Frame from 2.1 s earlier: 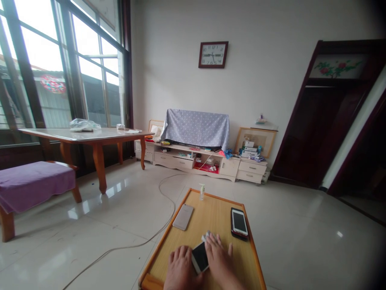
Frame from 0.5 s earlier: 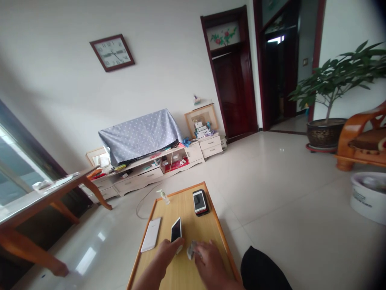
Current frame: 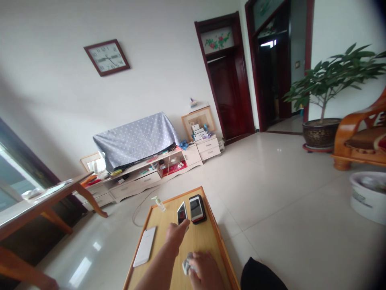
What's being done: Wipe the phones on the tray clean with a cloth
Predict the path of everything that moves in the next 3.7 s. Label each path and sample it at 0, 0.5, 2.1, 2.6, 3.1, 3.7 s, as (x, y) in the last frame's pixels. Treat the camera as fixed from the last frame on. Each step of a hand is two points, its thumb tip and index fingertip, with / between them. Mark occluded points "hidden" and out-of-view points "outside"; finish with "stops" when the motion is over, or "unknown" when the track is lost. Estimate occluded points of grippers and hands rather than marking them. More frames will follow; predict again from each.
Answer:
white smartphone with black screen: (182, 214) (196, 204) (195, 207) stops
small white wiping cloth: (188, 265) (191, 260) (182, 263) (197, 214) (198, 204) (194, 200)
left hand: (188, 220)/(184, 230) (201, 210)/(190, 209) (192, 214)/(187, 211) (186, 211)/(184, 210) (182, 205)/(191, 205) (181, 199)/(192, 200)
right hand: (194, 272)/(188, 265) (195, 260)/(189, 252) (186, 262)/(183, 256) (199, 217)/(198, 215) (197, 201)/(197, 202) (194, 198)/(194, 200)

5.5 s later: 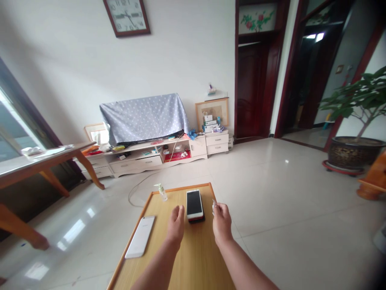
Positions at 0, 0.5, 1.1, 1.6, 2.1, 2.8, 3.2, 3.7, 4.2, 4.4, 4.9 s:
white smartphone with rose-gold back: (141, 237) (138, 241) (147, 257) outside outside outside outside outside outside outside outside
small white wiping cloth: (214, 206) (179, 256) (175, 262) outside outside outside outside outside outside outside outside
right hand: (215, 205)/(215, 207) (182, 255)/(183, 261) (180, 261)/(180, 266) outside/(169, 281) outside outside outside outside outside outside outside

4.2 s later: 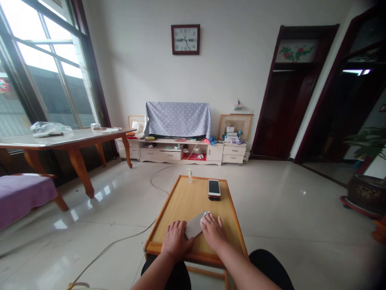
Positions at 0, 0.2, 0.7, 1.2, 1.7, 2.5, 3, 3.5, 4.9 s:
white smartphone with rose-gold back: (195, 226) (199, 226) (200, 224) (201, 223) (199, 224) (200, 224) (201, 223) (199, 224) (205, 221)
small white wiping cloth: (205, 217) (201, 222) (208, 219) (201, 221) (201, 219) (198, 228) (198, 229) (208, 215) hidden
left hand: (191, 239)/(188, 227) (191, 239)/(189, 228) (192, 238)/(190, 228) (192, 239)/(190, 226) (191, 238)/(187, 220) (192, 239)/(187, 221) (190, 238)/(188, 222) (193, 239)/(188, 222) (203, 235)/(197, 225)
right hand: (201, 225)/(200, 218) (196, 232)/(195, 224) (201, 229)/(201, 222) (195, 229)/(194, 222) (196, 225)/(195, 221) (196, 236)/(195, 225) (197, 235)/(193, 226) (208, 219)/(205, 212) unknown

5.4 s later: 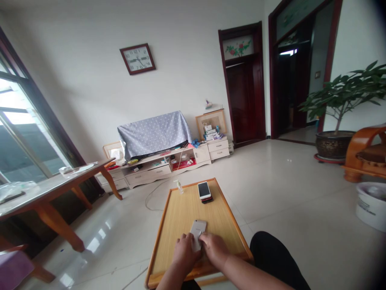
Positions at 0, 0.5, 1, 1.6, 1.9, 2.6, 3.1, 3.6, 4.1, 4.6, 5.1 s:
small white wiping cloth: (199, 236) (197, 235) (199, 238) (199, 237) (197, 234) (188, 242) (189, 242) (187, 242) (199, 225) (190, 228) (183, 239)
left hand: (199, 254)/(194, 242) (193, 241)/(195, 242) (193, 237)/(196, 238) (200, 256)/(197, 239) (192, 251)/(188, 236) (190, 255)/(187, 239) (190, 255)/(187, 239) (189, 256)/(186, 239) (190, 258)/(184, 238) (189, 256)/(180, 235) (188, 253)/(182, 236)
right hand: (203, 242)/(199, 246) (203, 240)/(195, 238) (203, 235)/(198, 236) (206, 236)/(201, 234) (205, 233)/(198, 235) (192, 248)/(190, 239) (192, 247)/(190, 240) (186, 250)/(182, 244) (198, 232)/(198, 227) (191, 236)/(189, 232) (183, 246)/(181, 241)

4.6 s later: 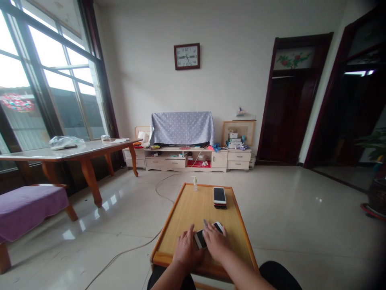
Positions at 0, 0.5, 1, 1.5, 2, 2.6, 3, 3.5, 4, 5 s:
small white wiping cloth: (206, 224) (197, 231) (198, 236) (201, 237) (208, 235) (221, 228) (203, 239) (202, 239) (210, 232) (200, 229)
left hand: (200, 249)/(194, 226) (200, 246)/(196, 228) (199, 248)/(197, 231) (200, 249)/(199, 234) (201, 250)/(199, 233) (200, 251)/(200, 234) (200, 250)/(200, 234) (200, 250)/(200, 234) (200, 249)/(200, 234) (200, 245)/(195, 223)
right hand: (206, 231)/(203, 227) (197, 236)/(194, 232) (198, 245)/(195, 236) (203, 245)/(200, 238) (207, 247)/(206, 240) (221, 237)/(219, 233) (204, 250)/(200, 246) (203, 245)/(200, 243) (209, 240)/(207, 238) (201, 234)/(196, 230)

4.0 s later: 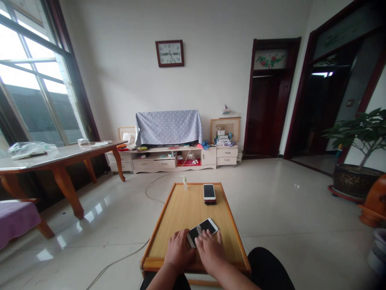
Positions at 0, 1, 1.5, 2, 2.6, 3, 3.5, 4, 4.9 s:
white smartphone with rose-gold back: (202, 232) (203, 229) (202, 231) (198, 224) (199, 228) (202, 231) stops
small white wiping cloth: (200, 230) (189, 228) (190, 236) (190, 228) (190, 233) (190, 237) (191, 234) (207, 219) (200, 223)
left hand: (190, 249)/(190, 233) (190, 244)/(184, 223) (190, 247)/(185, 224) (190, 245)/(185, 225) (190, 249)/(186, 228) (190, 249)/(188, 231) stops
right hand: (198, 238)/(197, 237) (190, 233)/(186, 230) (192, 245)/(188, 240) (190, 234)/(187, 230) (188, 239)/(188, 232) (188, 243)/(185, 238) (193, 238)/(189, 232) (205, 228)/(205, 222) (199, 236)/(199, 226)

